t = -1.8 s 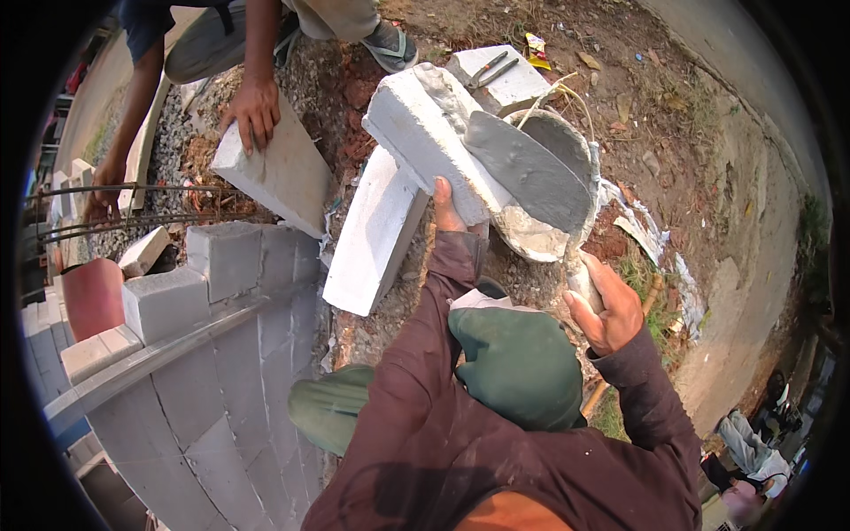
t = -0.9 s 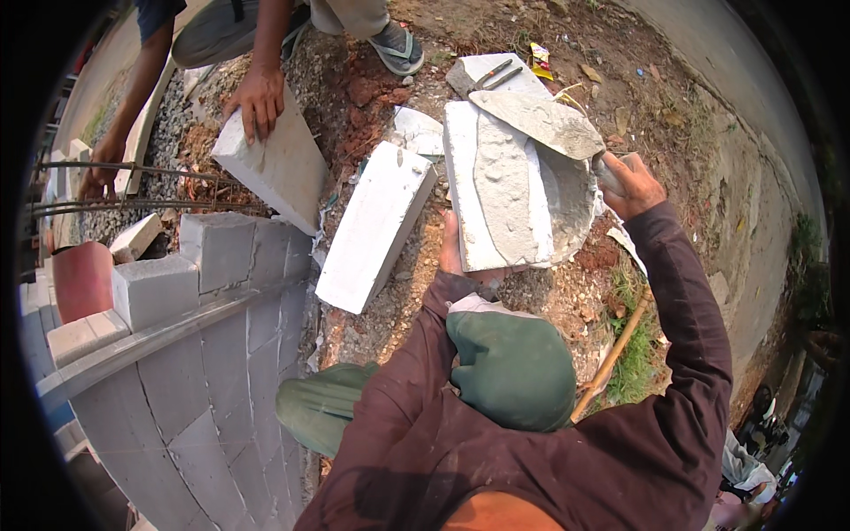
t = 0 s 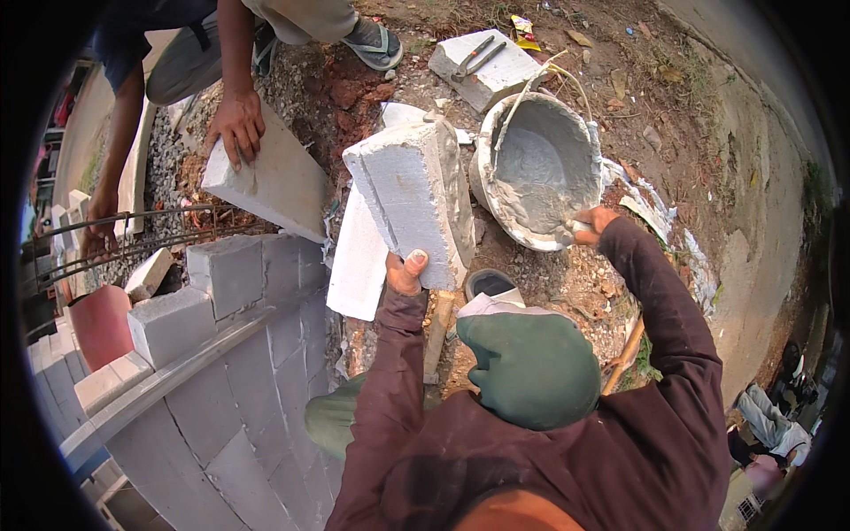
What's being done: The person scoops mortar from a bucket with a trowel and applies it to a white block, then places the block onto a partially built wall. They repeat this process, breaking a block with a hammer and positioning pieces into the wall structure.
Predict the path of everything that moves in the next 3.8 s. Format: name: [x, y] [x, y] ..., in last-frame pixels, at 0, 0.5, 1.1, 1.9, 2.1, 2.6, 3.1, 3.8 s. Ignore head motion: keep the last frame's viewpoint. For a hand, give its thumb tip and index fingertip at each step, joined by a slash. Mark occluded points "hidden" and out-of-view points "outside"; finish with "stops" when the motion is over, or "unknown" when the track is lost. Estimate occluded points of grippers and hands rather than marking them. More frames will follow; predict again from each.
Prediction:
small white block with mortar: [412, 199] [468, 209] [470, 193] [429, 176] [432, 177] [432, 157] [401, 168] [233, 254]
steel trowel: [547, 216] [585, 136] [596, 144] [560, 181] [558, 219] [542, 219] [575, 191] [559, 204]
left hand: [420, 253]/[408, 226] [461, 259]/[438, 211] [459, 254]/[451, 211] [426, 221]/[434, 194] [432, 223]/[436, 200] [439, 192]/[456, 170] [386, 216]/[427, 176] [269, 266]/[292, 192]
right hand: [577, 241]/[575, 222] [647, 222]/[642, 177] [643, 215]/[644, 179] [594, 233]/[599, 208] [581, 240]/[583, 224] [561, 283]/[566, 254] [616, 244]/[620, 206] [249, 269]/[162, 215]

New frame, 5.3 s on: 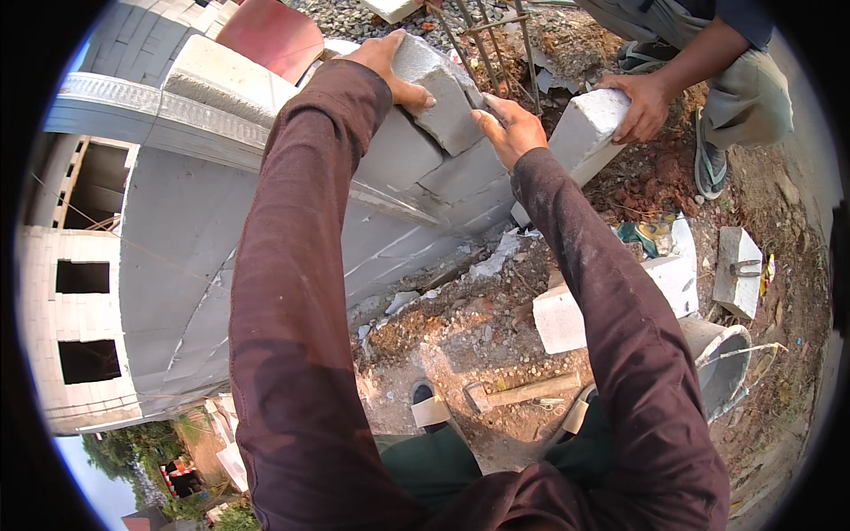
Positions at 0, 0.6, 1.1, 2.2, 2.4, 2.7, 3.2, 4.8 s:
left hand: [427, 104]/[399, 32] [403, 98]/[397, 28] [414, 104]/[392, 36] [424, 92]/[399, 49] [422, 80]/[404, 56] [433, 108]/[407, 62] [491, 296]/[483, 271] [500, 327]/[490, 301]
right hand: [475, 117]/[484, 95] [468, 109]/[478, 102] [465, 119]/[478, 107] [523, 145]/[525, 133] [579, 150]/[580, 143] [562, 146]/[566, 140] [549, 356]/[555, 304] [568, 498]/[561, 462]

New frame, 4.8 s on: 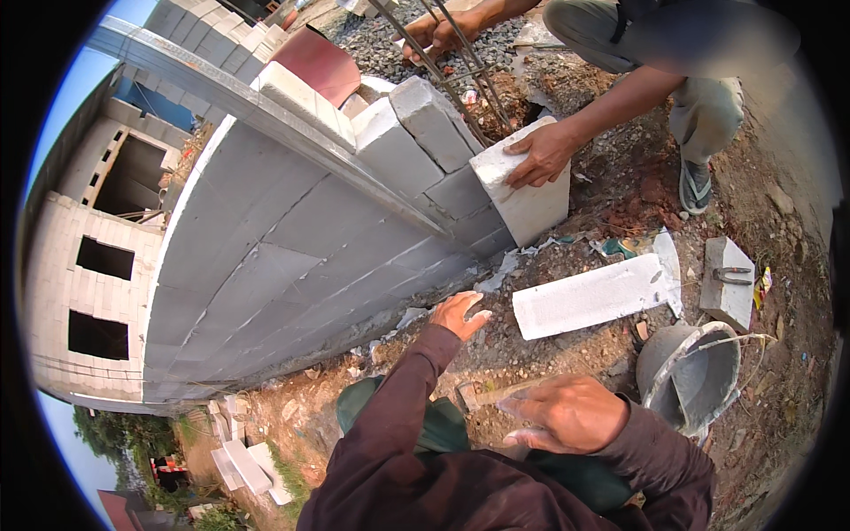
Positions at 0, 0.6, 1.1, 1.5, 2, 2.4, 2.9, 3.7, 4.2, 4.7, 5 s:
left hand: [484, 316]/[478, 295] [566, 321]/[550, 267] [595, 331]/[592, 260] [591, 333]/[589, 265] [596, 333]/[589, 268] [595, 338]/[592, 276] [595, 343]/[593, 280] [599, 332]/[591, 269] [553, 334]/[547, 306] [537, 334]/[539, 320] [532, 337]/[533, 319]
right hand: [517, 441]/[513, 405] [521, 441]/[510, 404] [629, 345]/[628, 335] [610, 349]/[609, 340] [642, 298]/[639, 285] [608, 195]/[599, 185] [585, 192]/[569, 179] [595, 271]/[604, 247] [582, 280]/[596, 257] [584, 286]/[601, 263] [585, 283]/[602, 264]

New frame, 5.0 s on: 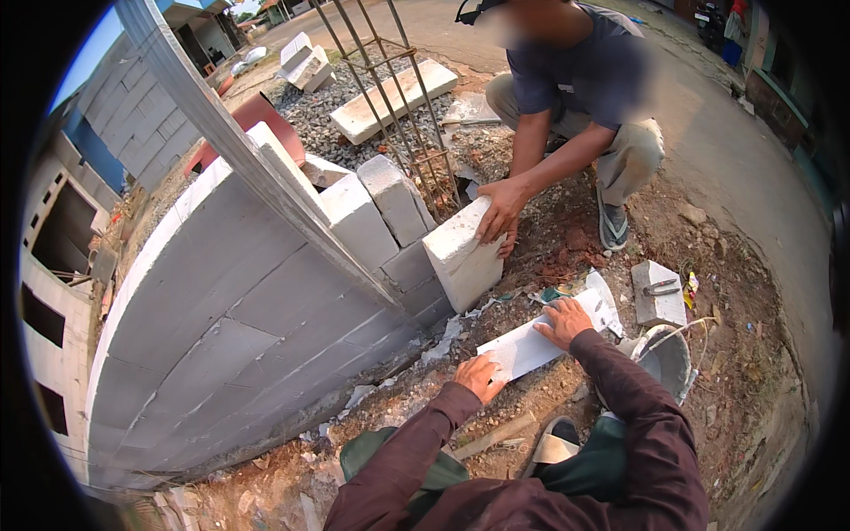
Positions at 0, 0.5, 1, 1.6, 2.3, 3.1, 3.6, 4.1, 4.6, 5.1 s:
left hand: [500, 384]/[497, 368] [501, 382]/[497, 366] [502, 382]/[497, 368] [444, 291]/[437, 288] [485, 363]/[476, 353] [484, 365]/[476, 355] [492, 375]/[482, 349] [498, 383]/[485, 353] [487, 374]/[477, 352] [483, 374]/[476, 356]

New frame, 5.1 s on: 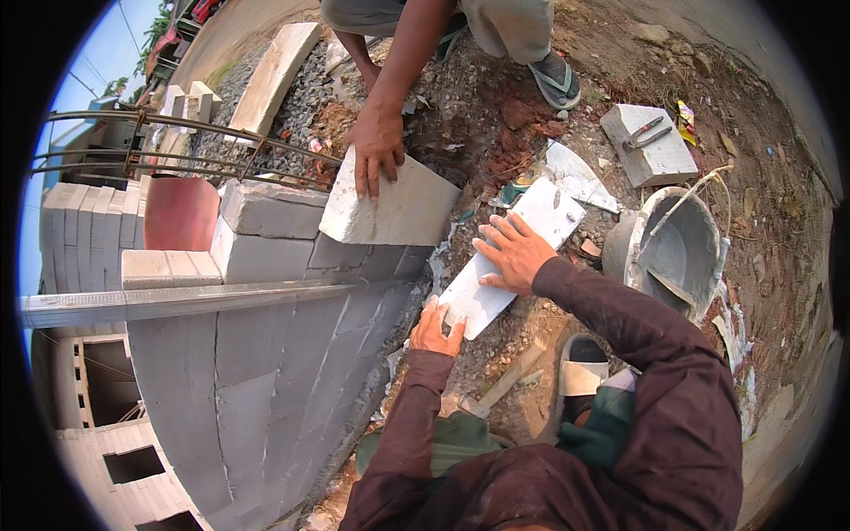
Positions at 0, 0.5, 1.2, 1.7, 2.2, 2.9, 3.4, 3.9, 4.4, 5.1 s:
left hand: [460, 325]/[445, 307] [465, 325]/[449, 306] [483, 326]/[461, 299] [466, 349]/[447, 319] [451, 342]/[437, 316] [515, 307]/[472, 252] [528, 290]/[490, 231] [512, 315]/[468, 257] [476, 373]/[433, 329] [481, 367]/[446, 338]
right hand: [484, 278]/[479, 239] [486, 276]/[481, 237] [495, 270]/[492, 230] [504, 276]/[499, 229] [498, 275]/[495, 226] [516, 287]/[516, 251] [572, 250]/[568, 246] [596, 231]/[585, 230] [235, 240]/[233, 196] [226, 260]/[255, 181]

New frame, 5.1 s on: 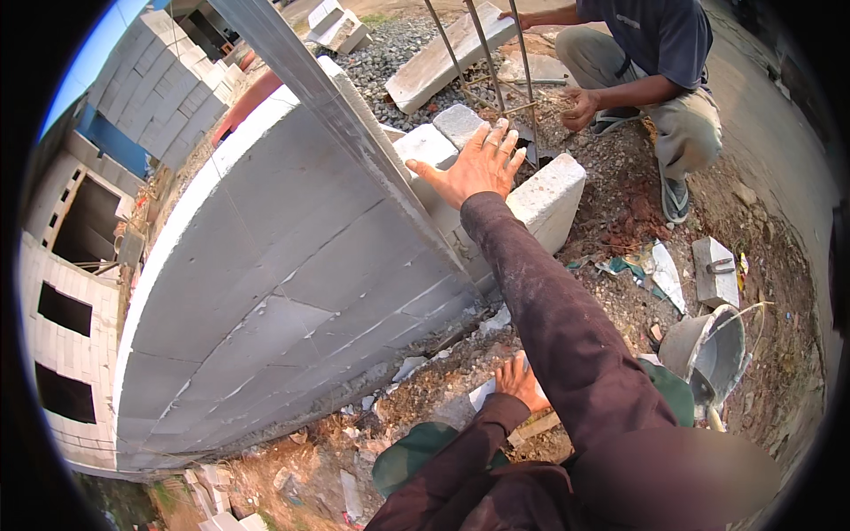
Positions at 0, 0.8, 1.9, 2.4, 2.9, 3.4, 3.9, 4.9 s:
large white block: [489, 393] [540, 371] [573, 334] [571, 331] [605, 345] [601, 344] stops
left hand: [553, 394]/[532, 358] [550, 398]/[534, 344] [568, 343]/[545, 302] [570, 347]/[551, 299] [602, 358]/[583, 308] [599, 358]/[584, 312] [593, 358]/[579, 310] [589, 339]/[564, 302]
right hand: [413, 167]/[490, 126] [420, 154]/[501, 104] [591, 345]/[630, 292] [585, 346]/[622, 293] [614, 361]/[655, 315] [609, 359]/[648, 313] [609, 355]/[644, 309] [548, 439]/[539, 421]

